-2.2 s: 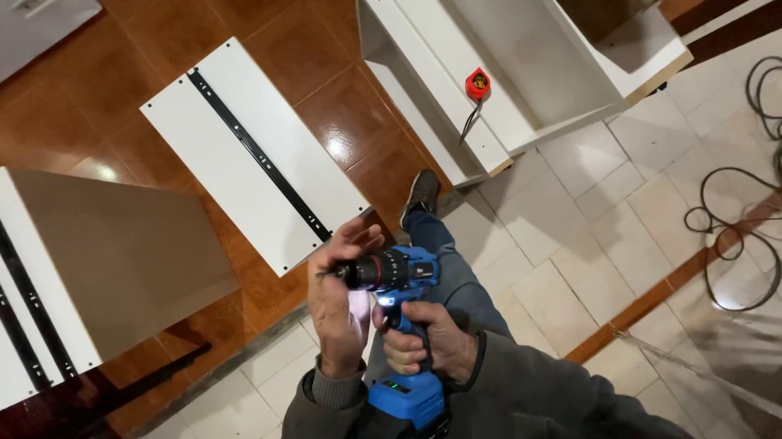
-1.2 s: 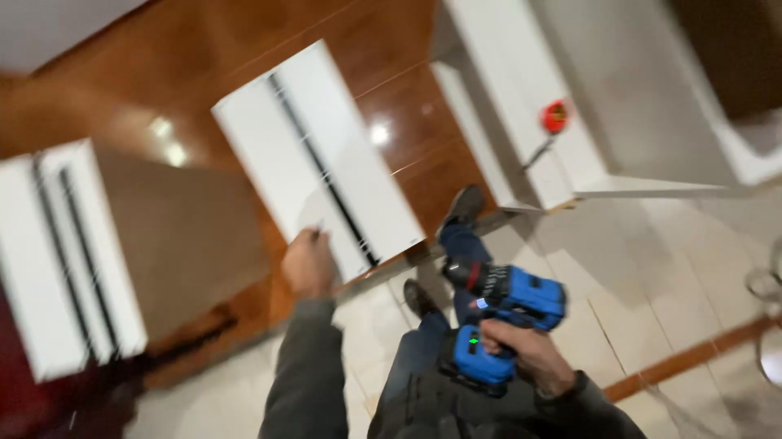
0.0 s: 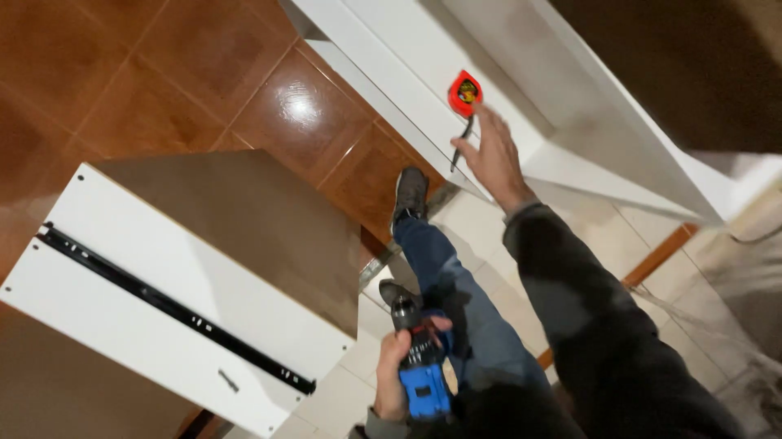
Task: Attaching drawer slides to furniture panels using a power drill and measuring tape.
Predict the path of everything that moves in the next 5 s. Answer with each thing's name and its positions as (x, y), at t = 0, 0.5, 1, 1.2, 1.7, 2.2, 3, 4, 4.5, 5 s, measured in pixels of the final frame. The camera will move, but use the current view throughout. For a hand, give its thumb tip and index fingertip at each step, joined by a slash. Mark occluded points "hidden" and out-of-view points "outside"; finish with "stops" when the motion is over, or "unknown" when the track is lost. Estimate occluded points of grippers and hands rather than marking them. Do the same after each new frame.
blue cordless drill: (422, 366) (415, 340) (426, 369) (421, 409) outside outside outside outside outside hidden
red tape measure: (466, 94) (521, 111) (520, 128) (520, 128) (520, 128) (520, 128) (520, 128) (520, 128) (520, 128) hidden
left hand: (400, 329)/(441, 327) (398, 313)/(432, 310) (407, 336)/(444, 334) (398, 372)/(436, 369) outside outside outside outside outside outside
right hand: (453, 143)/(478, 104) (507, 122)/(529, 93) (460, 236)/(463, 213) (460, 390)/(433, 349) outside/(466, 422) (487, 424)/(481, 404) outside outside outside unknown

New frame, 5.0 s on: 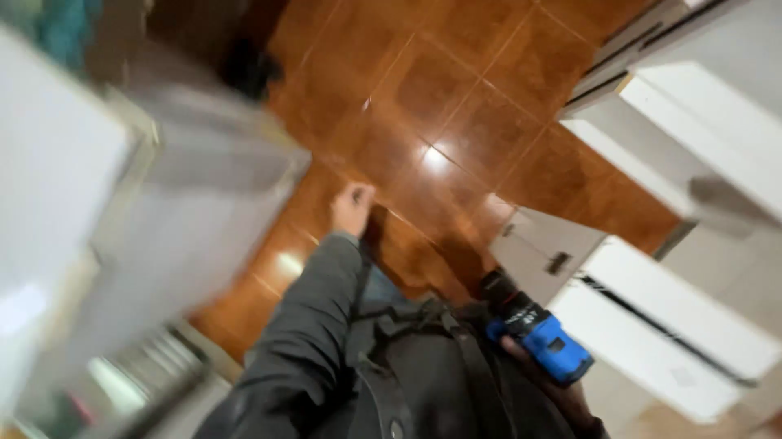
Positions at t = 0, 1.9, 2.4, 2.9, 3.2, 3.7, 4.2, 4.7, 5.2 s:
blue cordless drill: hidden (369, 287) (360, 295) (283, 355) (312, 347) (387, 347) (445, 412) (484, 404) outside
thin twist drill bit: hidden hidden (386, 247) (313, 321) (330, 341) (457, 378) (506, 330) (533, 333) (621, 383)
left hand: (370, 188)/(366, 188) (385, 204)/(389, 201) (383, 241)/(389, 243) (322, 300)/(325, 317) (341, 326)/(340, 340) (464, 362)/(460, 377) (518, 404)/(513, 401) (538, 410)/(531, 395) outside

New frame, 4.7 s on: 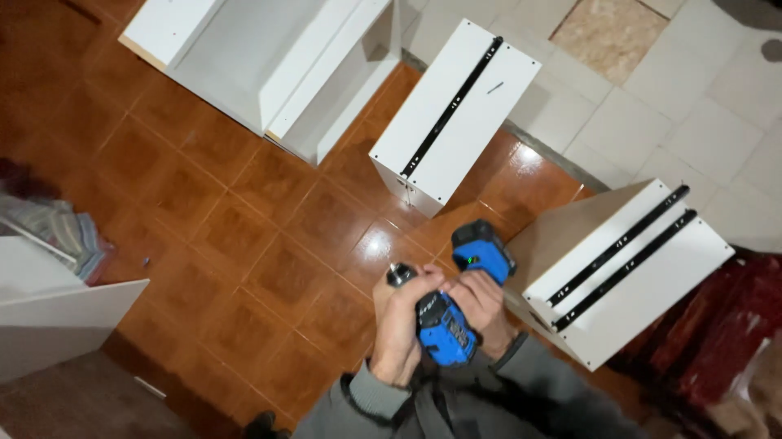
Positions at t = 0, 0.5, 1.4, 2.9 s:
blue cordless drill: (446, 315) (502, 249) outside outside
thin twist drill bit: (392, 262) (452, 172) outside outside
left hand: (435, 275)/(425, 279) (506, 188)/(496, 190) outside outside
right hand: (445, 292)/(449, 281) (498, 240)/(498, 216) outside outside

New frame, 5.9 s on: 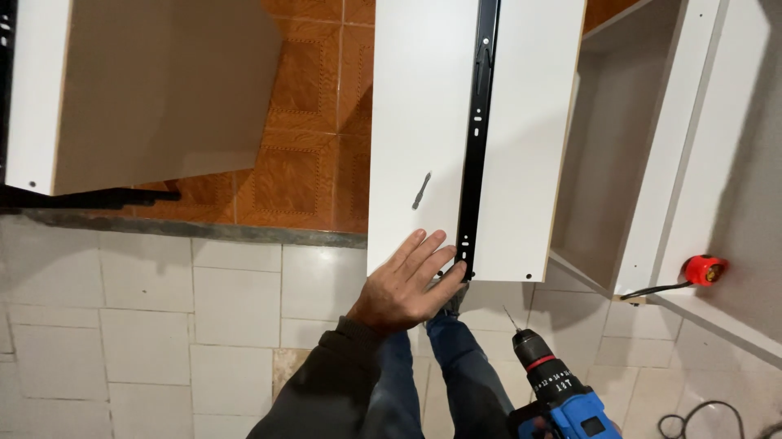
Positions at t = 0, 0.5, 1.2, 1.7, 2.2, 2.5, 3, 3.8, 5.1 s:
blue cordless drill: hidden hidden (581, 343) (579, 353) (573, 352) (566, 344) (567, 338) (565, 337) (572, 325)
left hand: (461, 278)/(460, 263) (459, 278)/(463, 262) (462, 289)/(461, 270) (462, 290)/(462, 272) (461, 290)/(463, 276) (460, 290)/(461, 277) (456, 291)/(459, 278) stops

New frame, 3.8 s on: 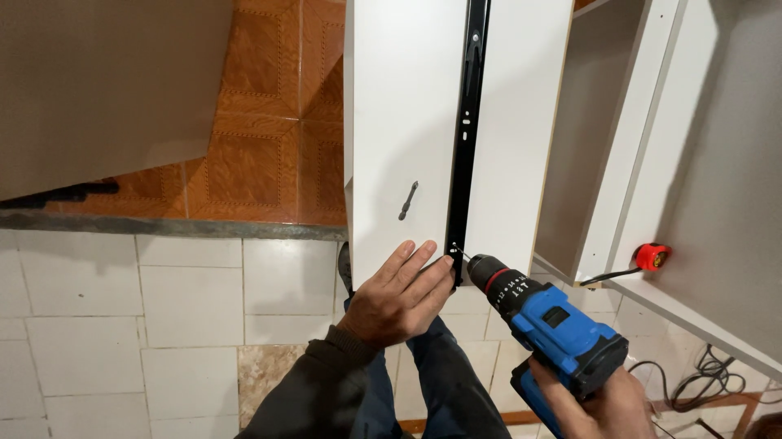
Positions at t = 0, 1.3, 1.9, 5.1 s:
blue cordless drill: (550, 326) (557, 314) (563, 307) hidden
right hand: (537, 367)/(554, 343) (548, 372)/(556, 346) (555, 365)/(566, 336) unknown

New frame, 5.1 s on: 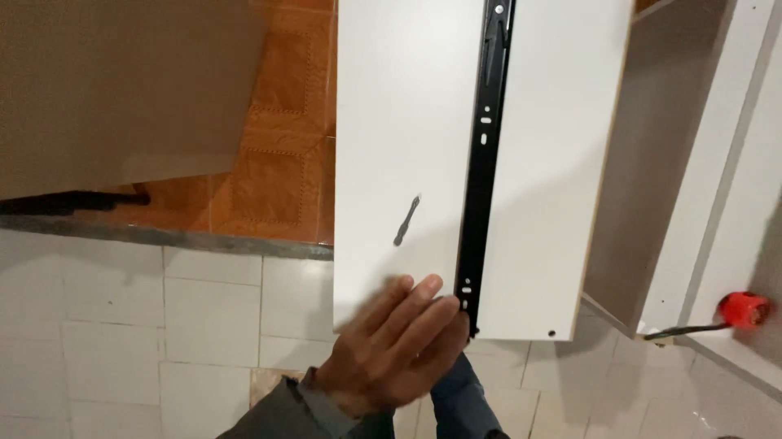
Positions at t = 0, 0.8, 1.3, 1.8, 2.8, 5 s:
blue cordless drill: hidden hidden outside outside (638, 423) hidden
dark screwdriver bit: (407, 221) (407, 221) (407, 221) (407, 221) (407, 221) outside
thin twist drill bit: hidden hidden outside outside (499, 366) (666, 435)
left hand: (463, 337)/(464, 322) outside/(443, 436) outside outside (487, 365)/(472, 325) outside

